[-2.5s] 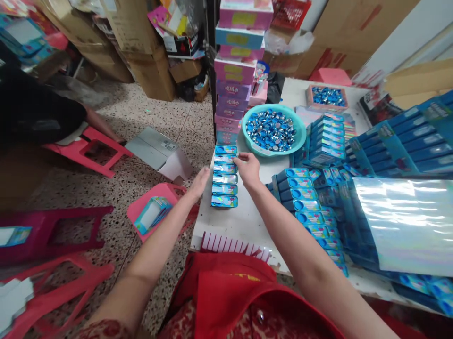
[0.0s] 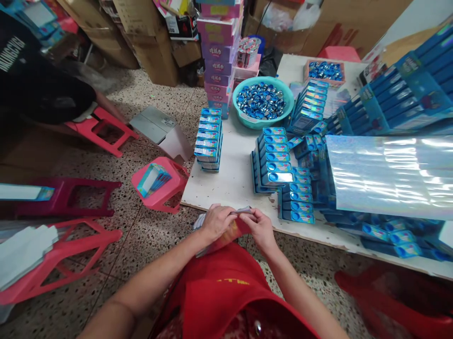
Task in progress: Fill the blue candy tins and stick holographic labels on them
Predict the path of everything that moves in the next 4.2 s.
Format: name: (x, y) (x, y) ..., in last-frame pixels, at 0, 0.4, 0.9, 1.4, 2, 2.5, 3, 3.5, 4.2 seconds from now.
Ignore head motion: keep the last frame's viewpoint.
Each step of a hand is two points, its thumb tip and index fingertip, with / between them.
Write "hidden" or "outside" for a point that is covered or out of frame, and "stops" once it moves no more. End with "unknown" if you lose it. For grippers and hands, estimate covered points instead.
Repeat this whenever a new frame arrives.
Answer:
holographic label sheet: (223, 232) (227, 230) (222, 222) (211, 213) (219, 200) (212, 199) stops
holographic label strip: hidden hidden hidden hidden hidden hidden hidden (224, 157) (203, 111)
left hand: (236, 216)/(235, 215) (231, 218)/(231, 214) (200, 212)/(202, 211) (181, 205)/(188, 208) (220, 188)/(222, 185) (226, 189)/(226, 192) (225, 187)/(226, 190) (220, 157)/(222, 163) (197, 109)/(199, 107)
right hand: (241, 214)/(242, 213) (244, 215)/(243, 218) (243, 214)/(239, 213) (231, 206)/(227, 206) (233, 190)/(229, 190) (231, 198)/(228, 188) (234, 194)/(235, 199) (226, 151)/(230, 158) (208, 109)/(209, 112)

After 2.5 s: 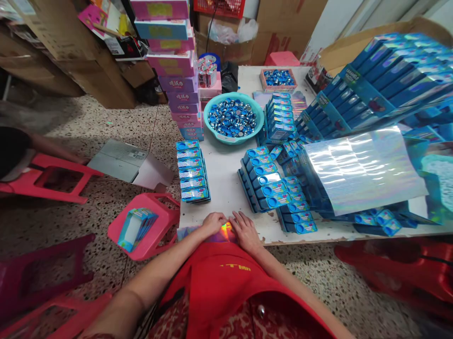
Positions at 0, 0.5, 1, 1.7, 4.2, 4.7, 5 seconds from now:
stack of labelled blue candy tins: (192, 170) (192, 170) (192, 170) (192, 170) (194, 152) stops
holographic label strip: hidden hidden (221, 203) (179, 147) hidden hidden hidden
left hand: (225, 220)/(226, 222) (224, 218)/(226, 220) (217, 204)/(219, 208) (172, 147)/(173, 145) (184, 146)/(196, 151) (227, 172)/(230, 172) unknown
right hand: (234, 229)/(228, 219) (238, 230)/(240, 233) (223, 198)/(228, 202) (184, 144)/(186, 147) (209, 146)/(201, 150) (291, 207)/(278, 204) (282, 195)/(269, 191)

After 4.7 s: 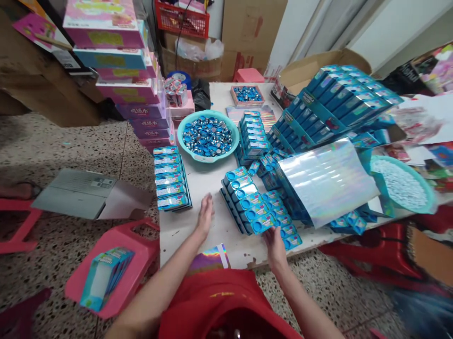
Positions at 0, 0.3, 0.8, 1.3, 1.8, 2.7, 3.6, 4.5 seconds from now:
holographic label sheet: (207, 260) (207, 260) (203, 265) (202, 267) (209, 271) (220, 271) (205, 272) (202, 268)
holographic label strip: hidden hidden hidden hidden (227, 265) (246, 223) (252, 224) hidden
right hand: (278, 227)/(265, 224) (267, 215)/(254, 211) (229, 261)/(225, 252) (220, 261)/(215, 253) (236, 267)/(234, 269) (255, 223)/(258, 220) (224, 265)/(219, 255) (227, 265)/(225, 269)

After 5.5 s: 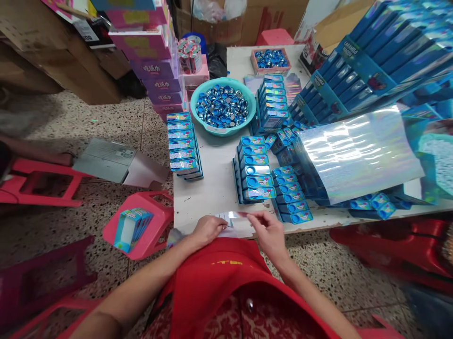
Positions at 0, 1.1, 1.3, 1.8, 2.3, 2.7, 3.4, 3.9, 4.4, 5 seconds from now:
holographic label sheet: (219, 227) (218, 229) (218, 229) (218, 229) (207, 232) (201, 234) (201, 235) (201, 233) (212, 229) (212, 229)
holographic label strip: (232, 215) (254, 179) (255, 178) (252, 179) (258, 180) hidden hidden hidden hidden hidden
holographic label strip: hidden hidden hidden hidden hidden hidden hidden hidden (236, 213) (249, 170)
left hand: (225, 226)/(228, 227) (244, 176)/(243, 175) (245, 178)/(243, 175) (244, 186)/(240, 176) (212, 225)/(211, 222) (208, 219)/(209, 220) (207, 219)/(209, 220) (207, 218)/(210, 219) (229, 207)/(231, 199) (243, 167)/(245, 165)
right hand: (249, 215)/(248, 217) (261, 176)/(262, 178) (261, 177)/(263, 179) (259, 177)/(268, 173) (240, 214)/(239, 206) (216, 225)/(210, 215) (216, 227)/(211, 216) (216, 226)/(215, 225) (247, 206)/(247, 210) (261, 166)/(262, 168)

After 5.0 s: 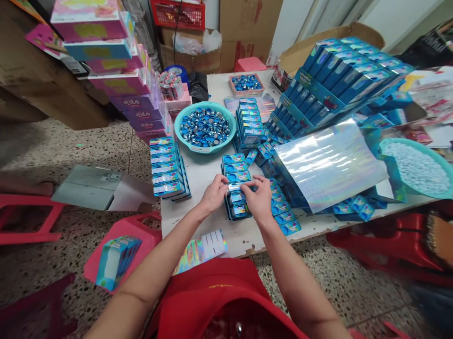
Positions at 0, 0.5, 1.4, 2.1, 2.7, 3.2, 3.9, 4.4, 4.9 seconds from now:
holographic label sheet: (200, 251) (200, 251) (192, 261) (198, 253) (198, 253) (198, 253) (188, 262) (194, 256) (194, 254)
holographic label strip: hidden hidden hidden (225, 215) (233, 175) (238, 175) hidden hidden hidden
holographic label strip: hidden hidden hidden hidden hidden hidden hidden (199, 248) (226, 179)
right hand: (244, 183)/(245, 185) (244, 183)/(250, 179) (202, 253)/(198, 249) (228, 211)/(233, 215) (239, 173)/(244, 173) (249, 172)/(251, 169) (198, 255)/(191, 248) (204, 242)/(207, 246) (233, 175)/(235, 179)

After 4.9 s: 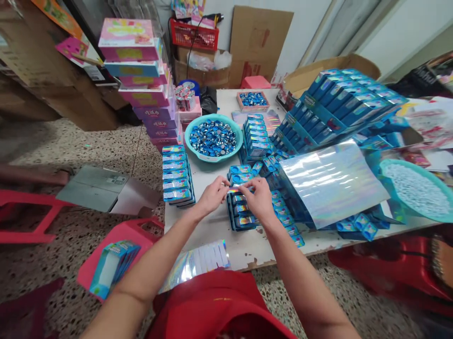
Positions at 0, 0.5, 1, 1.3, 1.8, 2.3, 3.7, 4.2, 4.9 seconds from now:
holographic label sheet: (198, 263) (198, 263) (198, 263) (190, 271) (189, 269) (197, 263) stops
stack of blue candy tins: (242, 197) (242, 197) (242, 197) (242, 197) (242, 197) (242, 197) (244, 197) (205, 189) (174, 163)
holographic label strip: (234, 189) (239, 177) hidden hidden hidden hidden hidden hidden hidden
holographic label strip: hidden hidden hidden hidden hidden (223, 221) (239, 168) hidden hidden
left hand: (228, 189)/(229, 188) (230, 179)/(231, 177) (208, 219)/(209, 222) (186, 256)/(187, 260) (184, 254)/(187, 259) (221, 219)/(220, 223) unknown
right hand: (241, 186)/(243, 189) (244, 175)/(252, 172) (246, 193)/(247, 185) (196, 259)/(190, 253) (195, 265)/(194, 264) (226, 215)/(230, 220) (267, 179)/(249, 175) (220, 168)/(215, 155) (203, 212)/(201, 211)

